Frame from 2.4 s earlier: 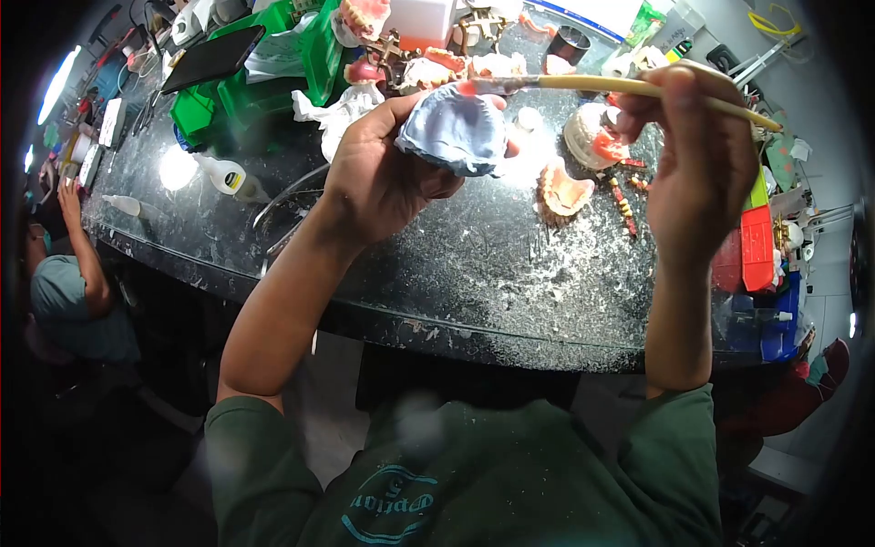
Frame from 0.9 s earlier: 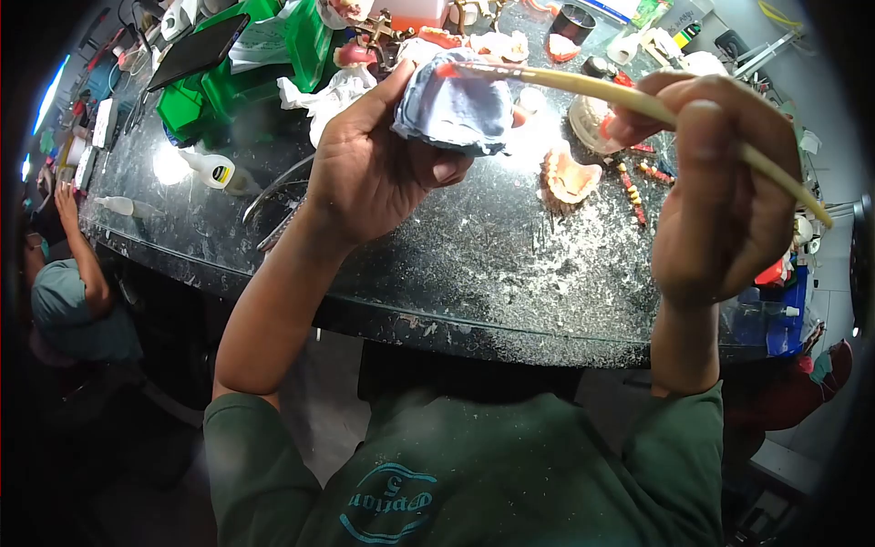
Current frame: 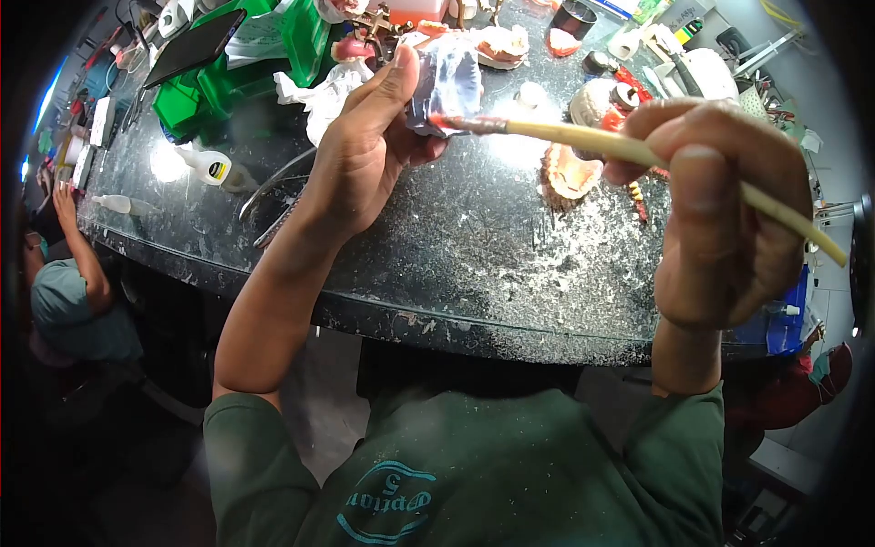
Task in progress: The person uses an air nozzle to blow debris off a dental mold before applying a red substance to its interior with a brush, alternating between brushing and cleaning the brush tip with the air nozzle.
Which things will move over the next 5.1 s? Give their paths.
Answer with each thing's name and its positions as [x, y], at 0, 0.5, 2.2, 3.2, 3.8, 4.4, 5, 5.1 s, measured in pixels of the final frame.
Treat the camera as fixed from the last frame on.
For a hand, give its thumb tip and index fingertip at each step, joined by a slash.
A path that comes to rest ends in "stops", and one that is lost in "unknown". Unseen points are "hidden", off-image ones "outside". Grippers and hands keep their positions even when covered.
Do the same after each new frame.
blue-gray dental mold: [444, 82] [454, 97] hidden [381, 61] [407, 67] [405, 69] [419, 70] [423, 71]
wooden-handled brush with red tip: [649, 153] [672, 100] hidden outside [622, 35] [643, 24] [665, 50] [669, 49]
left hand: [394, 43]/[455, 65] [441, 76]/[478, 43] unknown
right hand: [712, 172]/[679, 119] [769, 120]/[728, 76] unknown

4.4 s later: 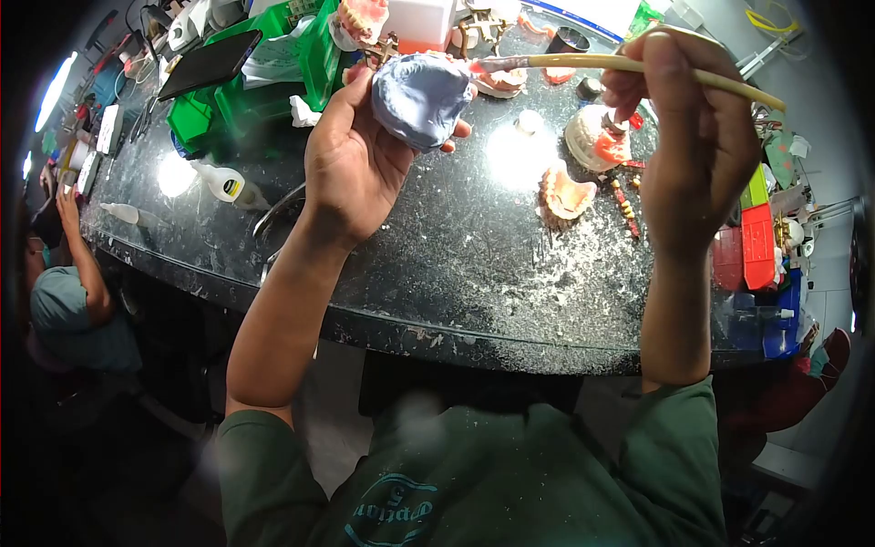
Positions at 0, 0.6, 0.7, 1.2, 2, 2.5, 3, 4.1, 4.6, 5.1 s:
blue-gray dental mold: [420, 100] [432, 102] [436, 103] [434, 96] [427, 90] [422, 88] [421, 90] [424, 105] [418, 96] [410, 85]
wooden-handled brush with red tip: [629, 64] [645, 91] [647, 90] [635, 94] [609, 124] [624, 116] [602, 179] [578, 171] [608, 137] [586, 147]
left hand: [356, 74]/[424, 67] [368, 84]/[427, 67] [375, 85]/[435, 70] [372, 79]/[450, 61] [356, 75]/[433, 52] [362, 81]/[413, 58] [377, 83]/[418, 71] [358, 75]/[434, 66] [346, 70]/[418, 58] [340, 70]/[412, 55]
right hand: [661, 56]/[632, 44] [664, 68]/[632, 47] [682, 73]/[648, 47] [663, 83]/[640, 61] [666, 108]/[641, 79] [689, 120]/[658, 84] [590, 180]/[586, 132] [595, 170]/[581, 119] [606, 127]/[586, 102] [593, 130]/[570, 108]

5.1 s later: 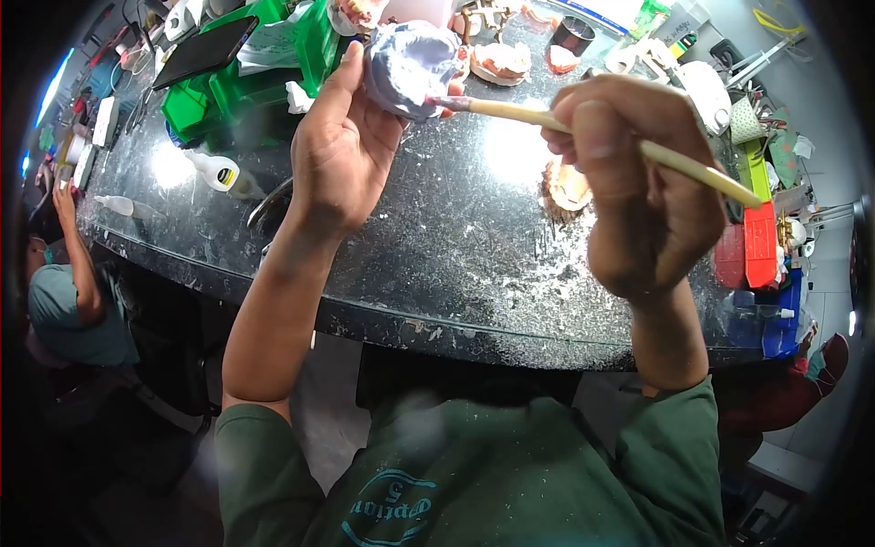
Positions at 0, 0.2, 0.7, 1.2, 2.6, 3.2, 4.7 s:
blue-gray dental mold: [412, 68] [415, 70] [430, 84] [432, 90] [426, 107] [394, 94] [421, 101]
wooden-handled brush with red tip: [602, 133] [641, 95] [633, 61] [650, 63] [568, 171] [507, 206] [595, 99]
left hand: [338, 52]/[414, 37] [337, 53]/[407, 41] [360, 50]/[435, 51] [367, 54]/[437, 56] [387, 69]/[435, 87] [346, 58]/[405, 65] [362, 54]/[429, 71]
right hand: [610, 115]/[585, 91] [712, 94]/[668, 64] [678, 48]/[649, 38] [700, 50]/[664, 43] [555, 184]/[551, 128] [508, 242]/[498, 194] [661, 64]/[615, 57]

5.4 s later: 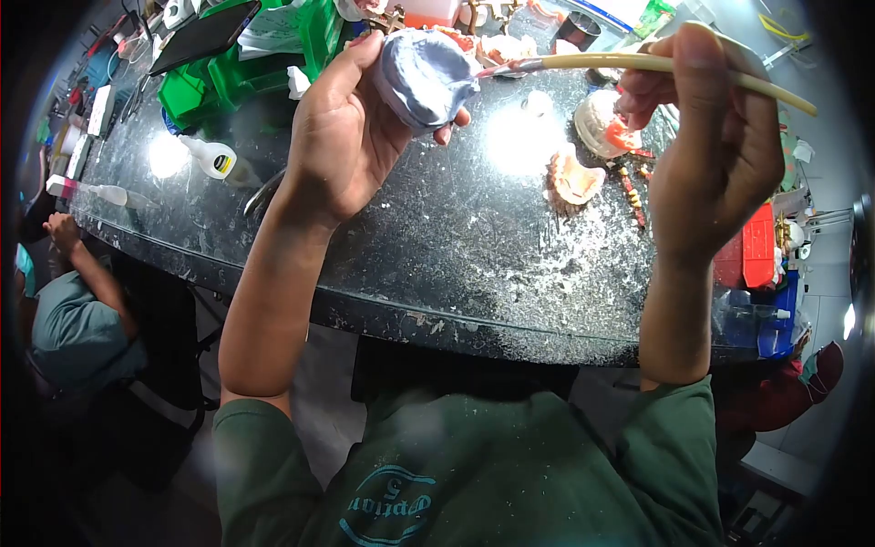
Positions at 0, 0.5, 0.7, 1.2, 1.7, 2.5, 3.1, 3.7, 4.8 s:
blue-gray dental mold: [427, 79] [428, 86] [434, 101] [444, 121] [440, 86] [424, 90] [416, 84] [419, 76] [434, 121]
wooden-handled brush with red tip: [645, 63] [651, 67] [626, 64] [634, 90] [673, 87] outside outside [620, 5] [619, 152]
left hand: [365, 37]/[444, 47] [370, 44]/[444, 56] [379, 44]/[451, 62] [407, 54]/[483, 92] [380, 40]/[454, 43] [379, 47]/[437, 63] [368, 45]/[426, 58] [363, 38]/[439, 43] [384, 50]/[466, 82]
right hand: [696, 47]/[660, 40] [719, 69]/[674, 47] [698, 58]/[646, 40] [707, 87]/[656, 49] [723, 78]/[681, 55] outside outside outside [689, 145]/[647, 114]

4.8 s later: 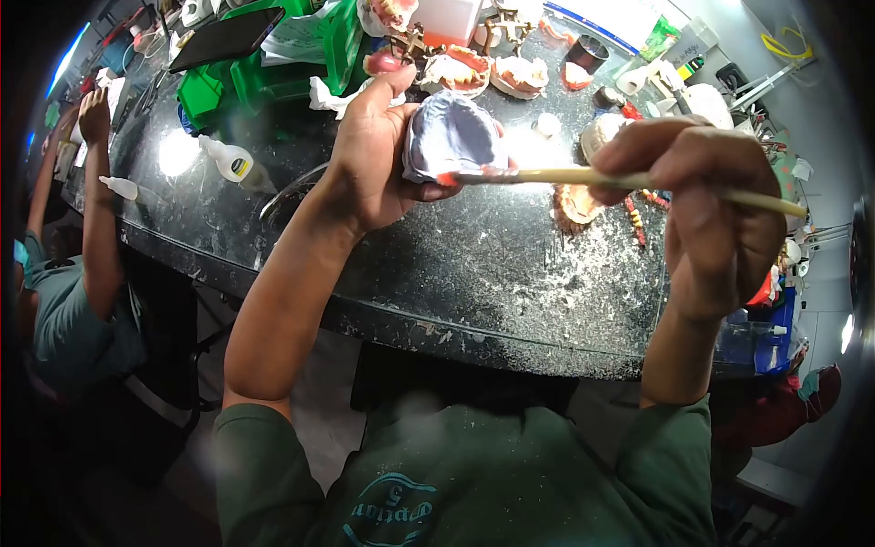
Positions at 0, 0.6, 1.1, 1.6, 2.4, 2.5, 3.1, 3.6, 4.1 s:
blue-gray dental mold: [453, 139] [456, 154] [458, 151] [459, 150] [459, 139] [459, 126] [448, 128] [427, 114] [424, 112]
wooden-handled brush with red tip: [626, 179] [640, 141] [617, 189] [622, 205] [627, 158] [632, 156] [636, 35] outside outside
left hand: [409, 68]/[484, 104] [421, 72]/[502, 128] [412, 68]/[488, 128] [420, 74]/[484, 138] [439, 112]/[453, 123] [442, 107]/[454, 115] [421, 84]/[459, 95] [394, 56]/[448, 79] [394, 61]/[427, 72]
right hand: [687, 174]/[651, 146] [705, 169]/[673, 141] [665, 203]/[637, 167] [637, 214]/[617, 181] [643, 154]/[622, 115] [649, 150]/[628, 111] [640, 36]/[614, 11] outside outside

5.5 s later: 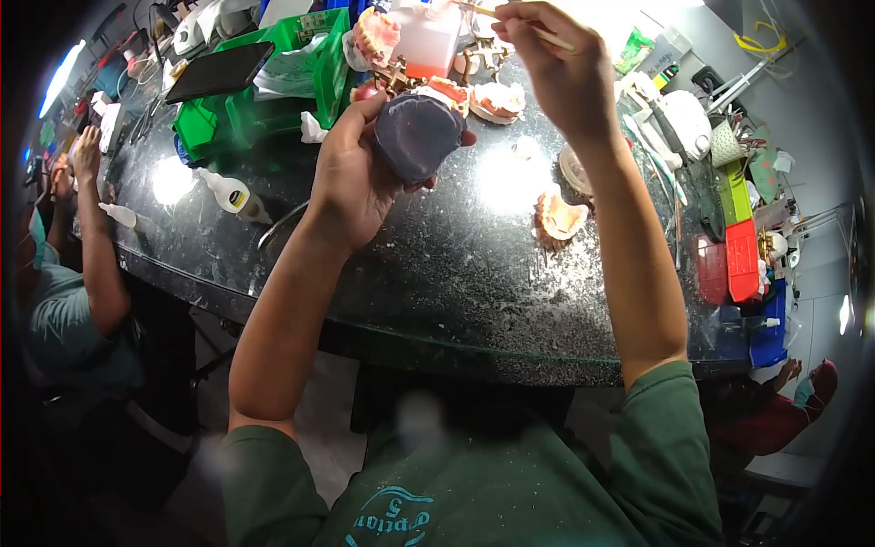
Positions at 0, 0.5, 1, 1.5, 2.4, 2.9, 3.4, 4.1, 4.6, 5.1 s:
blue-gray dental mold: [417, 135] [420, 137] [433, 175] [435, 174] [432, 168] [431, 165] [435, 151] [444, 143] stops
wooden-handled brush with red tip: [513, 21] [563, 152] [568, 163] [596, 152] [594, 218] [597, 201] [614, 177] [617, 148] [613, 151] [595, 168]
left hand: [382, 91]/[438, 97] [376, 96]/[432, 102] [406, 111]/[465, 157] [406, 108]/[470, 154] [400, 107]/[464, 144] [390, 102]/[459, 139] [396, 101]/[453, 114] [401, 106]/[451, 95] [403, 116]/[447, 101] [407, 125]/[443, 111]
right hand: [515, 19]/[504, 16] [601, 146]/[575, 135] [599, 169]/[582, 151] [633, 179]/[613, 155] [613, 210]/[596, 198] [626, 200]/[606, 190] [644, 178]/[625, 157] [659, 155]/[632, 131] [662, 161]/[635, 130] [645, 177]/[619, 152]

